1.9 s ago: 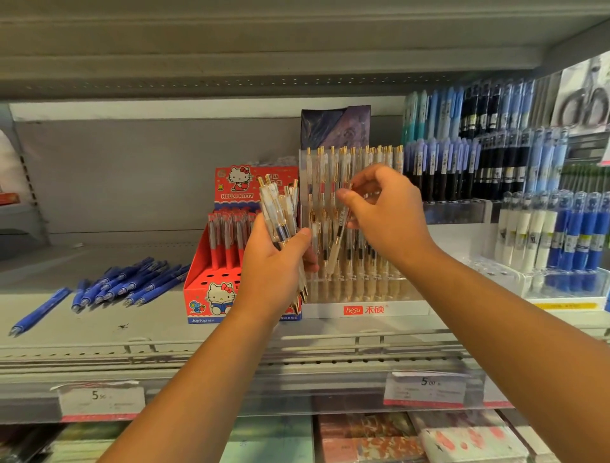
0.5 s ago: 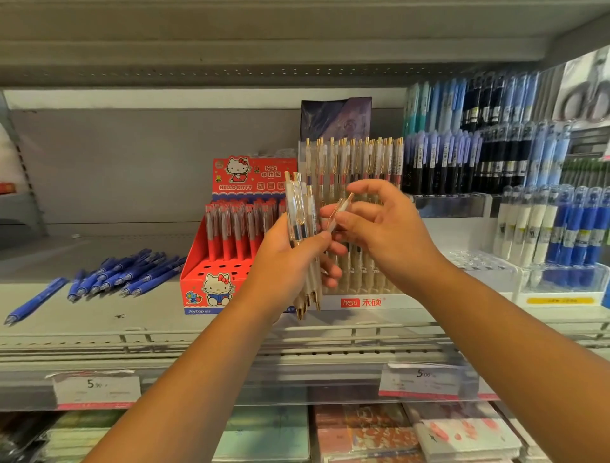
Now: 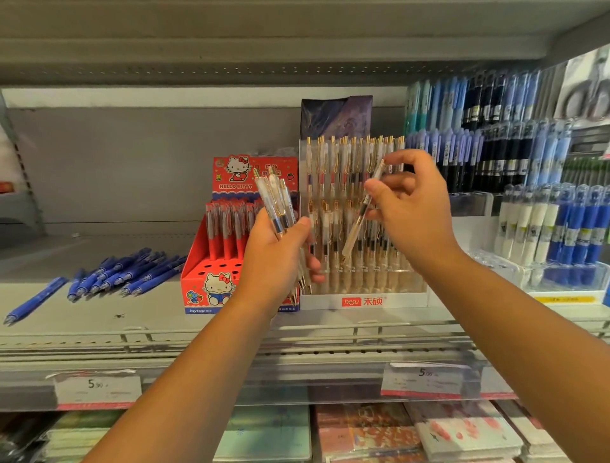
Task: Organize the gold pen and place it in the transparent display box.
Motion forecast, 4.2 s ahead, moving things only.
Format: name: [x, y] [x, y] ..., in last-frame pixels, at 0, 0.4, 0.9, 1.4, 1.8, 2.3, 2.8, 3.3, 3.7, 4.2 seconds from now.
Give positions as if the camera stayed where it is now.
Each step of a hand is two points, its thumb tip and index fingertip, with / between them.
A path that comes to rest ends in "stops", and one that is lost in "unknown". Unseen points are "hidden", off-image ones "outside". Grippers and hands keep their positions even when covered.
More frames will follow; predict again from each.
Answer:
bunch of gold pens: [283, 221] [292, 221] [296, 226] [302, 228] [296, 224] [295, 221] [292, 221] [300, 221] [301, 224] [293, 220]
gold pen: [362, 212] [344, 228] hidden hidden hidden hidden hidden hidden hidden hidden
gold pen: hidden hidden [318, 238] [323, 250] [357, 235] [361, 223] [352, 246] hidden hidden hidden
gold pen: hidden hidden hidden hidden hidden hidden hidden [325, 224] [333, 246] [361, 218]
left hand: [306, 218]/[303, 213] [309, 214]/[313, 213] [322, 223]/[320, 218] [331, 227]/[329, 216] [316, 224]/[317, 212] [314, 222]/[321, 216] [313, 220]/[315, 209] [328, 224]/[337, 209] [327, 226]/[340, 220] [315, 216]/[326, 219]
right hand: [371, 179]/[384, 158] [340, 200]/[351, 179] [335, 224]/[338, 201] [333, 222]/[328, 201] [363, 204]/[370, 189] [366, 193]/[373, 177] [347, 227]/[356, 211] [336, 209]/[331, 191] [343, 210]/[336, 202] [378, 182]/[381, 179]

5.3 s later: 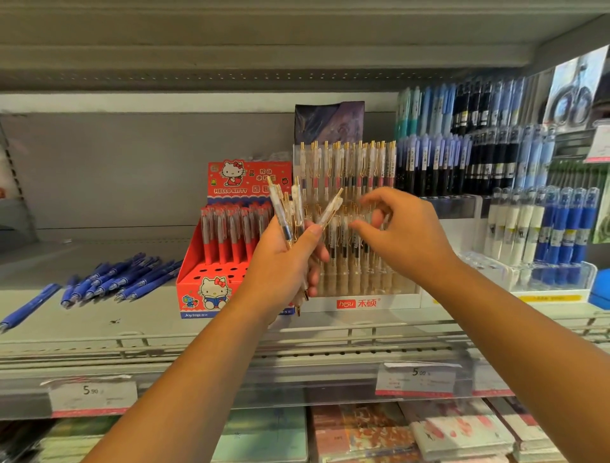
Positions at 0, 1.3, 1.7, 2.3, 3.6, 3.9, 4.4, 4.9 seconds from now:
bunch of gold pens: [294, 227] [298, 220] [294, 228] [301, 236] [302, 218] [312, 221] [317, 223] hidden
gold pen: [321, 223] [383, 223] [369, 246] hidden hidden hidden hidden hidden
gold pen: hidden hidden hidden [336, 227] [382, 249] hidden hidden hidden
gold pen: hidden hidden hidden hidden hidden [320, 226] [346, 250] [406, 217]
left hand: [316, 224]/[317, 225] [313, 225]/[320, 226] [313, 229]/[325, 228] [334, 243]/[341, 230] [307, 227]/[326, 229] [321, 225]/[337, 222] [325, 233]/[345, 229] [320, 238]/[343, 239]
right hand: [351, 217]/[357, 200] [396, 198]/[388, 169] [375, 227]/[368, 203] [325, 214]/[345, 201] [377, 225]/[382, 209] [354, 217]/[358, 192] [356, 218]/[353, 202] [415, 191]/[412, 171]

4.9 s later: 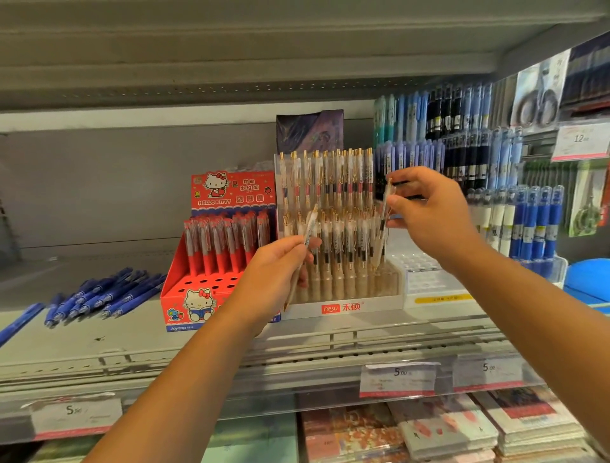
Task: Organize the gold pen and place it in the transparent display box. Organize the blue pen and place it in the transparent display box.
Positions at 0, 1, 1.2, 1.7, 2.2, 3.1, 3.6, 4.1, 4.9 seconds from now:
gold pen: [305, 243] [317, 260] [339, 257] [402, 223] [386, 249] hidden hidden hidden hidden
bunch of blue pens: [85, 295] [85, 295] [85, 295] [85, 295] [85, 295] [85, 295] [85, 295] [85, 295] [75, 303]
blue pen: [19, 323] [19, 323] [19, 323] [19, 323] [19, 323] [19, 323] [19, 323] [13, 334] [66, 316]
left hand: [301, 245]/[323, 246] [314, 257]/[319, 237] [337, 255]/[339, 233] [340, 263]/[331, 207] [337, 261]/[330, 205] [129, 322]/[134, 289] outside [11, 331]/outside [98, 288]/[74, 297]
right hand: [390, 196]/[386, 177] [360, 221]/[362, 207] [340, 228]/[343, 210] [411, 197]/[412, 182] [386, 227]/[385, 215] [222, 312]/[215, 287] [55, 310]/[67, 294] [88, 273]/[105, 277] [117, 281]/[119, 278]

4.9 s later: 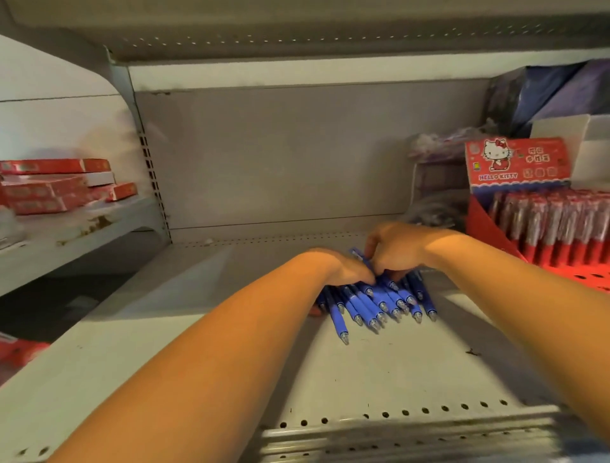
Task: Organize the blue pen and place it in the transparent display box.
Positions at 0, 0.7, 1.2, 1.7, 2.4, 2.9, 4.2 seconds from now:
bunch of blue pens: [357, 301] [346, 301] [329, 284] [332, 221] outside outside outside
blue pen: [374, 269] [387, 269] [391, 262] [428, 205] outside outside outside
left hand: [369, 282]/[354, 293] [371, 301]/[350, 309] [330, 298]/[324, 264] [348, 221]/[348, 209] outside outside outside
right hand: [374, 273]/[367, 269] [373, 269]/[367, 270] [379, 259]/[371, 265] [412, 209]/[398, 199] outside outside outside

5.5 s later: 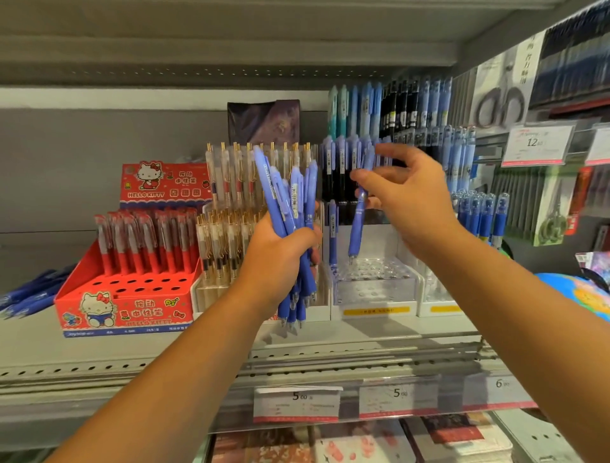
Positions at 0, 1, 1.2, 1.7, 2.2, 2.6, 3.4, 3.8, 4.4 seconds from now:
blue pen: [361, 202] [338, 237] stops
blue pen: hidden [324, 215] [326, 218] [359, 206] [364, 219] [357, 233] stops
blue pen: hidden hidden hidden hidden hidden hidden [319, 238] [369, 213] [368, 232]
left hand: [319, 229]/[319, 214] [321, 235]/[331, 222] [318, 235]/[326, 227] [316, 231]/[313, 223] [317, 238]/[318, 224] [322, 238]/[320, 233] [318, 236]/[317, 234] [314, 238]/[310, 237] [317, 240]/[313, 233]
right hand: [357, 172]/[372, 151] [348, 209]/[356, 185] [342, 193]/[333, 177] [370, 174]/[384, 147] [360, 198]/[371, 172] [353, 226]/[355, 195] [334, 204]/[332, 190] [392, 182]/[388, 163] [393, 216]/[370, 196]

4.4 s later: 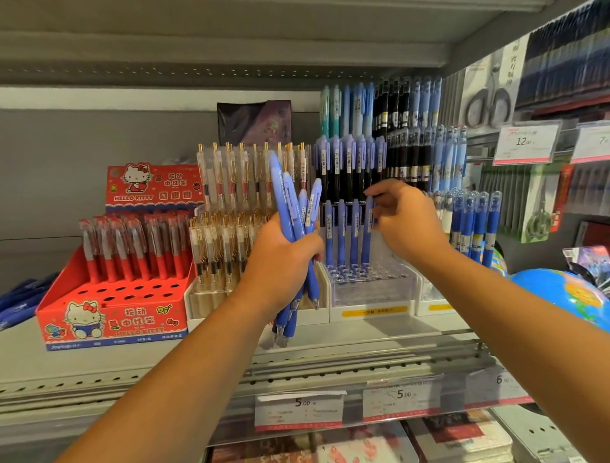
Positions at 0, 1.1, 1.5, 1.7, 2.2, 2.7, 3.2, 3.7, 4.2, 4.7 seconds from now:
blue pen: [367, 232] [367, 248] stops
blue pen: hidden [321, 231] [354, 203] [380, 194] [380, 221] [376, 237] stops
blue pen: hidden hidden hidden hidden hidden hidden [311, 229] [321, 233] [390, 199] [389, 226]
left hand: [315, 241]/[310, 234] [328, 233]/[324, 231] [321, 238]/[320, 228] [320, 243]/[319, 231] [317, 244]/[316, 236] [318, 247]/[319, 239] [323, 247]/[324, 232] [321, 245]/[318, 237] [312, 239]/[312, 226] [311, 237]/[309, 226]
right hand: [389, 216]/[366, 196] [329, 204]/[325, 192] [378, 176]/[375, 156] [400, 168]/[392, 144] [400, 203]/[381, 177] [369, 211]/[371, 187] [388, 213]/[377, 176] [326, 207]/[323, 204] [395, 163]/[397, 146] [397, 199]/[392, 185]

